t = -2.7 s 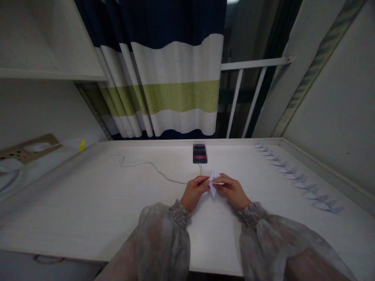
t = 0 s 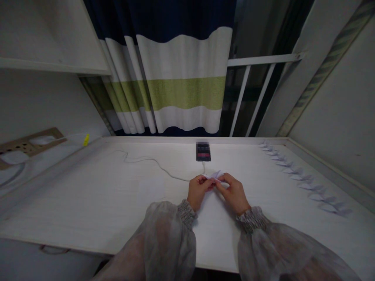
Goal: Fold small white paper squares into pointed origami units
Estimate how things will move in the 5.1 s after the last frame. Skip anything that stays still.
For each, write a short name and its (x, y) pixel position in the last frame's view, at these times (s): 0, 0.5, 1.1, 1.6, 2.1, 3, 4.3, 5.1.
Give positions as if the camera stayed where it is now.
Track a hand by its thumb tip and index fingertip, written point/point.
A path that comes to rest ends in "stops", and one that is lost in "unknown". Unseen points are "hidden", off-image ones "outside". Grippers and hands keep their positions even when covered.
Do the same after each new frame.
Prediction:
white folded origami paper: (215, 176) (217, 177) (218, 176) (212, 183) (213, 185) (212, 189) (214, 190) (213, 184)
left hand: (215, 179)/(212, 180) (214, 177)/(211, 180) (217, 184)/(209, 181) (219, 188)/(215, 183) (220, 189)/(215, 187) (219, 194)/(213, 193) (218, 194)/(215, 195) (218, 187)/(213, 184)
right hand: (215, 180)/(215, 184) (217, 180)/(217, 180) (219, 180)/(222, 167) (215, 186)/(214, 182) stops

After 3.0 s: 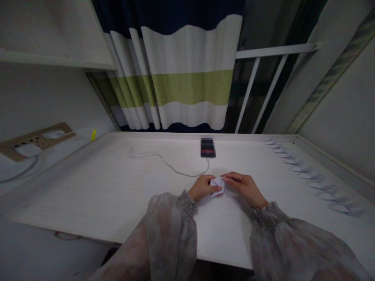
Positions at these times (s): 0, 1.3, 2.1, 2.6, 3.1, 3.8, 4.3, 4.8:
left hand: (224, 190)/(217, 189) (223, 190)/(219, 191) (223, 184)/(218, 181) (224, 186)/(217, 176) (222, 181)/(220, 177) (227, 187)/(217, 176) (228, 190)/(218, 178) (222, 174)/(221, 176)

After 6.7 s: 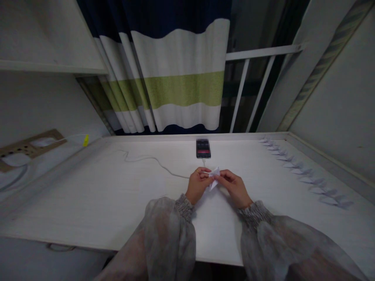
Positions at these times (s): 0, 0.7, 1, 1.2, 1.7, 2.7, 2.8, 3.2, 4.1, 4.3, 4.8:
white folded origami paper: (214, 178) (217, 183) (216, 187) (216, 187) (216, 188) (216, 188) (216, 188) (218, 187) (218, 188) (216, 186) (218, 184)
left hand: (217, 177)/(210, 173) (221, 184)/(218, 178) (223, 184)/(218, 185) (223, 184)/(216, 186) (223, 183)/(214, 186) (224, 185)/(215, 187) (223, 184)/(217, 187) (221, 179)/(219, 185) (223, 185)/(219, 188) (221, 182)/(216, 185) (222, 191)/(211, 178)
right hand: (215, 177)/(216, 178) (221, 173)/(218, 173) (219, 174)/(216, 175) (219, 175)/(217, 176) (220, 173)/(217, 177) (217, 177)/(217, 181) (217, 176)/(218, 181) (218, 175)/(218, 179) (222, 169)/(221, 176) (216, 174)/(219, 179) (218, 175)/(222, 181)

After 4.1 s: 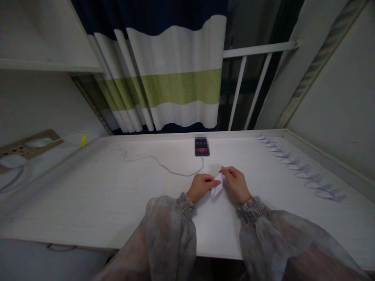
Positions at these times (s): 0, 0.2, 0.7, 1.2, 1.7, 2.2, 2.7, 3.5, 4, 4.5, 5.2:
white folded origami paper: (217, 185) (215, 183) (217, 180) (218, 181) (218, 185) (219, 188) (221, 191) (221, 190) (222, 189) (226, 190) (221, 191)
left hand: (222, 182)/(218, 185) (220, 179)/(215, 182) (221, 188)/(210, 175) (219, 191)/(212, 176) (213, 187)/(206, 178) (213, 189)/(220, 190) (218, 213)/(223, 193) (219, 212)/(225, 195) (218, 214)/(225, 196) (218, 219)/(223, 195) (217, 220)/(224, 197)
right hand: (221, 166)/(220, 173) (215, 171)/(218, 176) (217, 172)/(221, 178) (219, 171)/(221, 176) (222, 181)/(225, 179) (224, 185)/(222, 187) (227, 189)/(221, 190) (230, 202)/(220, 196) (232, 202)/(222, 196) (242, 195)/(232, 190) (230, 204)/(220, 195)

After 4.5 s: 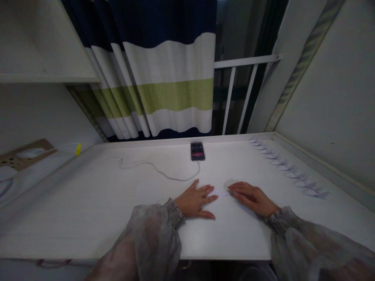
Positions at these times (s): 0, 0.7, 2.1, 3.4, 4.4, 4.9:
white folded origami paper: (221, 193) (217, 195) (211, 193) (215, 192) (219, 198) (215, 195)
left hand: (214, 222)/(219, 198) (213, 223)/(220, 200) (202, 209)/(208, 194) (220, 218)/(219, 196) (221, 219)/(218, 198) (214, 194)/(215, 195)
right hand: (236, 197)/(226, 192) (225, 207)/(215, 198) (228, 207)/(217, 197) (221, 210)/(211, 193) (232, 211)/(222, 198) (218, 202)/(217, 198)

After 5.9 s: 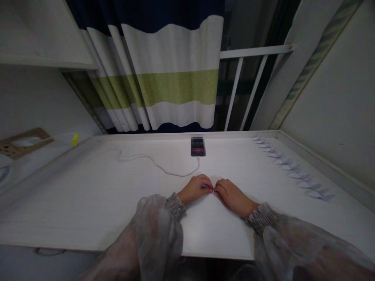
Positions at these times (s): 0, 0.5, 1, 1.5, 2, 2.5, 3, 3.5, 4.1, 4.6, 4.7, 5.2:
right hand: (213, 192)/(213, 193) (217, 191)/(214, 193) (217, 189)/(218, 193) (217, 191)/(218, 193) (217, 189)/(218, 192) (218, 188)/(216, 191) (221, 190)/(219, 188) (215, 191)/(217, 188) (219, 204)/(216, 200) (222, 201)/(215, 197) (221, 198)/(218, 195) (214, 198)/(215, 199)

